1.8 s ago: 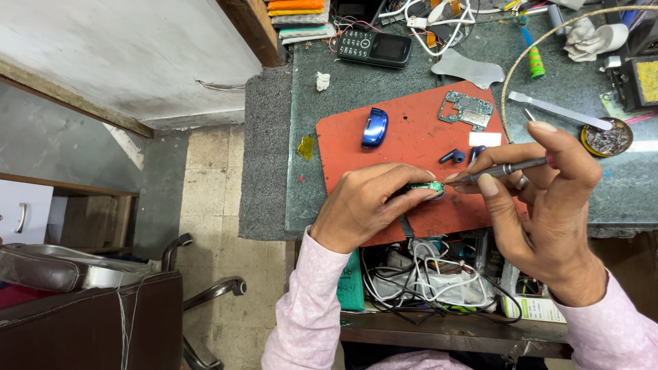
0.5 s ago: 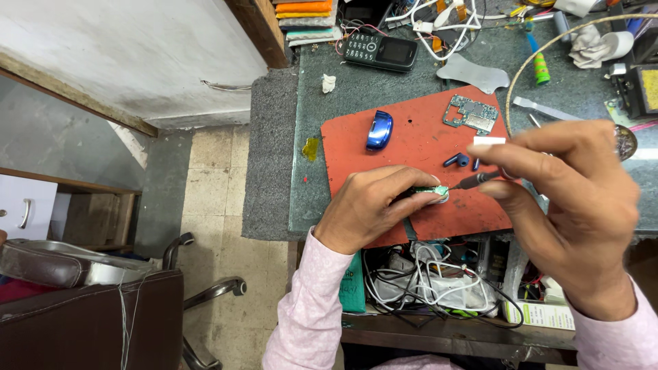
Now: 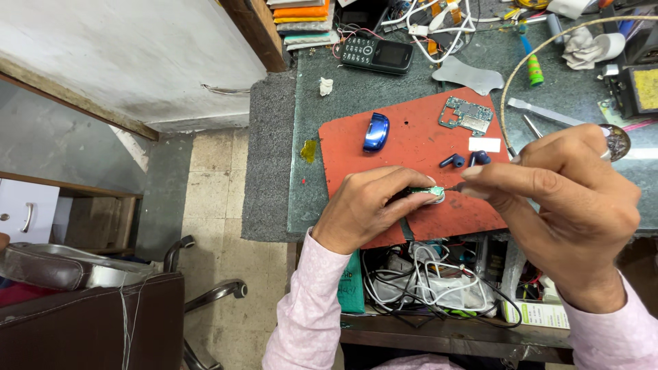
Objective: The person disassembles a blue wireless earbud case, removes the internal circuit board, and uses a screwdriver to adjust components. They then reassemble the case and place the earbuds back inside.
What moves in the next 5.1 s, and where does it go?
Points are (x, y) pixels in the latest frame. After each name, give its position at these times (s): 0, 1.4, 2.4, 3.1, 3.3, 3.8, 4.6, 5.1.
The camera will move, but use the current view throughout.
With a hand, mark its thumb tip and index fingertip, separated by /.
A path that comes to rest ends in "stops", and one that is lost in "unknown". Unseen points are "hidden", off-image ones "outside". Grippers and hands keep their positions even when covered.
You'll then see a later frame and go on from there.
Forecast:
blue earbud case with exposed circuit board: (426, 193) (428, 195) (412, 180) (400, 167) (395, 169) (398, 168) (409, 174) (408, 174)
silver precision screwdriver with red cap: (463, 187) (463, 186) (520, 135) (532, 144) (534, 144) (530, 149) (496, 166) (490, 168)
left hand: (431, 199)/(427, 185) (432, 201)/(431, 185) (431, 190)/(427, 164) (417, 164)/(428, 127) (428, 170)/(419, 162) (415, 185)/(404, 151) (427, 187)/(414, 163) (428, 187)/(413, 165)
right hand: (478, 180)/(476, 158) (474, 195)/(473, 158) (500, 138)/(547, 115) (511, 147)/(568, 123) (509, 146)/(566, 121) (506, 152)/(563, 124) (480, 170)/(527, 148) (475, 173)/(518, 146)

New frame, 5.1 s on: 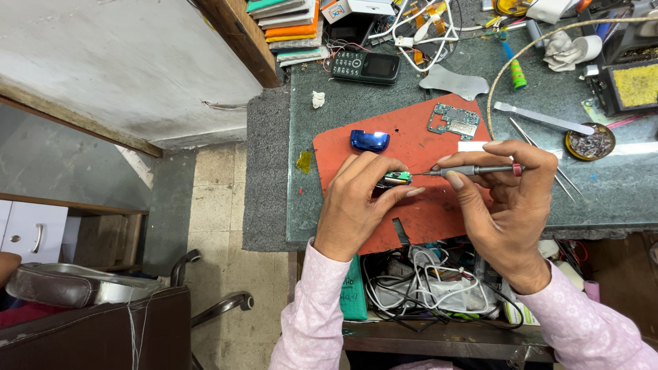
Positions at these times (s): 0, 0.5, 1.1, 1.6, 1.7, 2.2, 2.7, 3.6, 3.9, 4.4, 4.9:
blue earbud case with exposed circuit board: (395, 179) (395, 179) (402, 184) (405, 185) (405, 187) (404, 187) (405, 186) (399, 187) (398, 185) (402, 187) (405, 181)
silver precision screwdriver with red cap: (470, 171) (468, 173) (463, 180) (452, 173) (447, 179) (451, 176) (444, 183) (443, 180) (444, 178) (448, 180) (571, 109)
left hand: (415, 191)/(399, 170) (414, 190)/(399, 170) (414, 194)/(408, 174) (416, 193)/(412, 180) (417, 194)/(412, 180) (414, 195)/(412, 181) (414, 193)/(412, 179) (407, 198)/(406, 179) (405, 195)/(403, 176) (409, 195)/(409, 179) (417, 200)/(419, 157)
right hand: (457, 175)/(494, 149) (456, 176)/(492, 150) (445, 181)/(485, 157) (462, 173)/(474, 145) (460, 171)/(469, 150) (467, 172)/(472, 147) (455, 180)/(462, 158) (445, 189)/(450, 156) (442, 182)/(452, 153) (438, 186)/(451, 154) (553, 111)/(576, 113)

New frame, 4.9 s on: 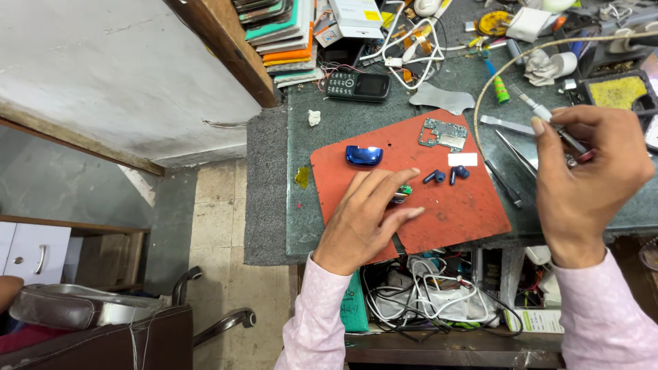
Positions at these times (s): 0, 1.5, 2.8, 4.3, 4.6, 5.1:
blue earbud case with exposed circuit board: (400, 194) (390, 170) (421, 191) (397, 170) stops
silver precision screwdriver with red cap: (551, 121) (535, 121) stops
blue earbud: (434, 177) (434, 177) (434, 177) (434, 177) (434, 177) (434, 193)
blue earbud: (459, 174) (459, 174) hidden (470, 185) (460, 175) (457, 188)
left hand: (412, 213)/(412, 172) (380, 181)/(386, 152) (417, 208)/(418, 173) (398, 191)/(384, 148) stops
right hand: (535, 124)/(555, 125) (461, 265)/(450, 237) (441, 201)/(436, 177) (477, 189)/(476, 171) (474, 180)/(466, 166) (437, 202)/(439, 185)

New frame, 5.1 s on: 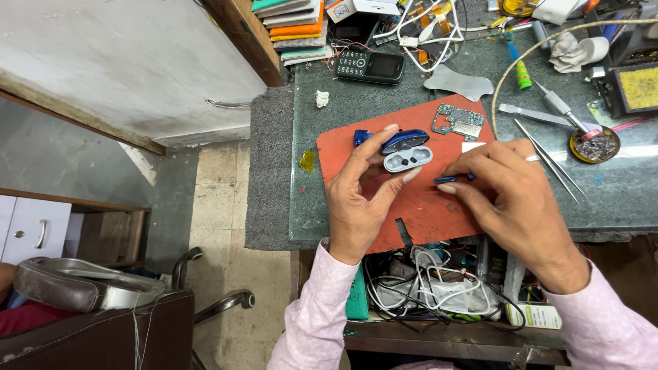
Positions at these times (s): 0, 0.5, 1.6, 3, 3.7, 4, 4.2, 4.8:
blue earbud case with exposed circuit board: (406, 151) (411, 155) (432, 169) (438, 163) (442, 173) (444, 173) (444, 177) (435, 167)
blue earbud: (471, 176) hidden hidden (448, 172) (440, 186) (440, 182) (437, 188) (423, 172)
left hand: (413, 174)/(393, 128) (411, 177)/(399, 132) (421, 190)/(423, 143) (423, 183)/(441, 148) (427, 197)/(442, 151) (429, 197)/(444, 154) (433, 200)/(443, 155) (429, 190)/(419, 136)
right hand: (448, 190)/(452, 171) (464, 178)/(461, 165) (480, 175)/(468, 164) (460, 179)/(462, 163) (455, 190)/(457, 178) (446, 193)/(457, 180) (451, 186)/(462, 175) (455, 189)/(454, 149)

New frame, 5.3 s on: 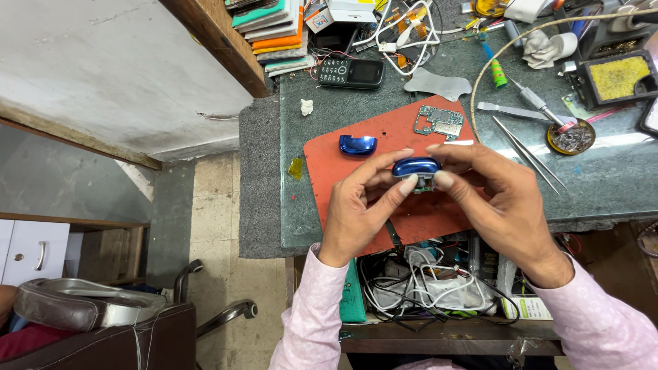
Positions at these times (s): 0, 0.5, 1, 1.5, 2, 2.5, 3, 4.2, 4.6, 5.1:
blue earbud case with exposed circuit board: (416, 171) (385, 157) (368, 150) (361, 152) (362, 154) (369, 162) (375, 162) stops
beige braided charging cable with black plug: (512, 42) (512, 42) (512, 42) (520, 35) (456, 193) (627, 216) (575, 214) stops
left hand: (410, 185)/(409, 150) (392, 172)/(378, 143) (376, 160)/(369, 128) (365, 154)/(367, 128) (368, 156)/(368, 127) (359, 157)/(375, 129) (369, 160)/(382, 138) (373, 163)/(385, 139) (374, 163)/(384, 140) (365, 159)/(387, 138)
right hand: (445, 177)/(436, 151) (460, 162)/(454, 153) (505, 141)/(513, 137) (488, 155)/(502, 149) (549, 346)/(562, 361) (436, 180)/(433, 164) (417, 189)/(417, 177) stops

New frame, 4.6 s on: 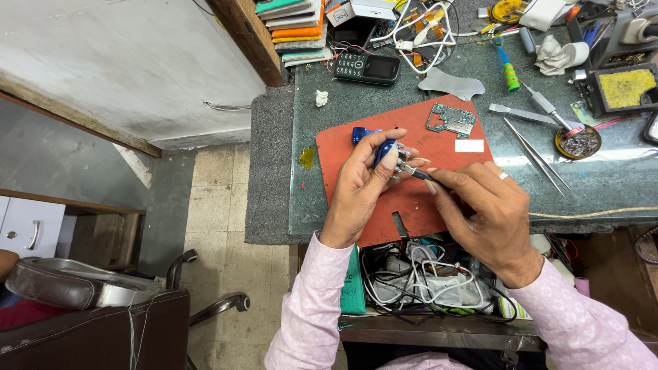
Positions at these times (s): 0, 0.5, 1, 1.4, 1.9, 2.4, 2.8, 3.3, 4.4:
blue earbud case with exposed circuit board: (392, 156) (395, 158) (398, 160) (401, 161) (404, 162) (418, 159) stops
beige braided charging cable with black plug: (588, 215) (587, 215) (589, 212) (588, 215) (588, 217) (598, 220) (603, 222) (601, 225) (600, 216)
left hand: (391, 155)/(402, 134) (383, 151)/(404, 133) (384, 152)/(408, 136) (388, 155)/(410, 136) (391, 158)/(410, 134) (395, 163)/(414, 138) (409, 179)/(414, 139) (413, 178)/(418, 137) (413, 177)/(413, 130)
right hand: (433, 185)/(434, 173) (433, 184)/(432, 171) (434, 184)/(433, 172) (433, 185)/(432, 172) (434, 183)/(436, 173) (449, 176)/(455, 168) (454, 174)/(460, 166) (453, 175)/(463, 168) (448, 179)/(459, 171)

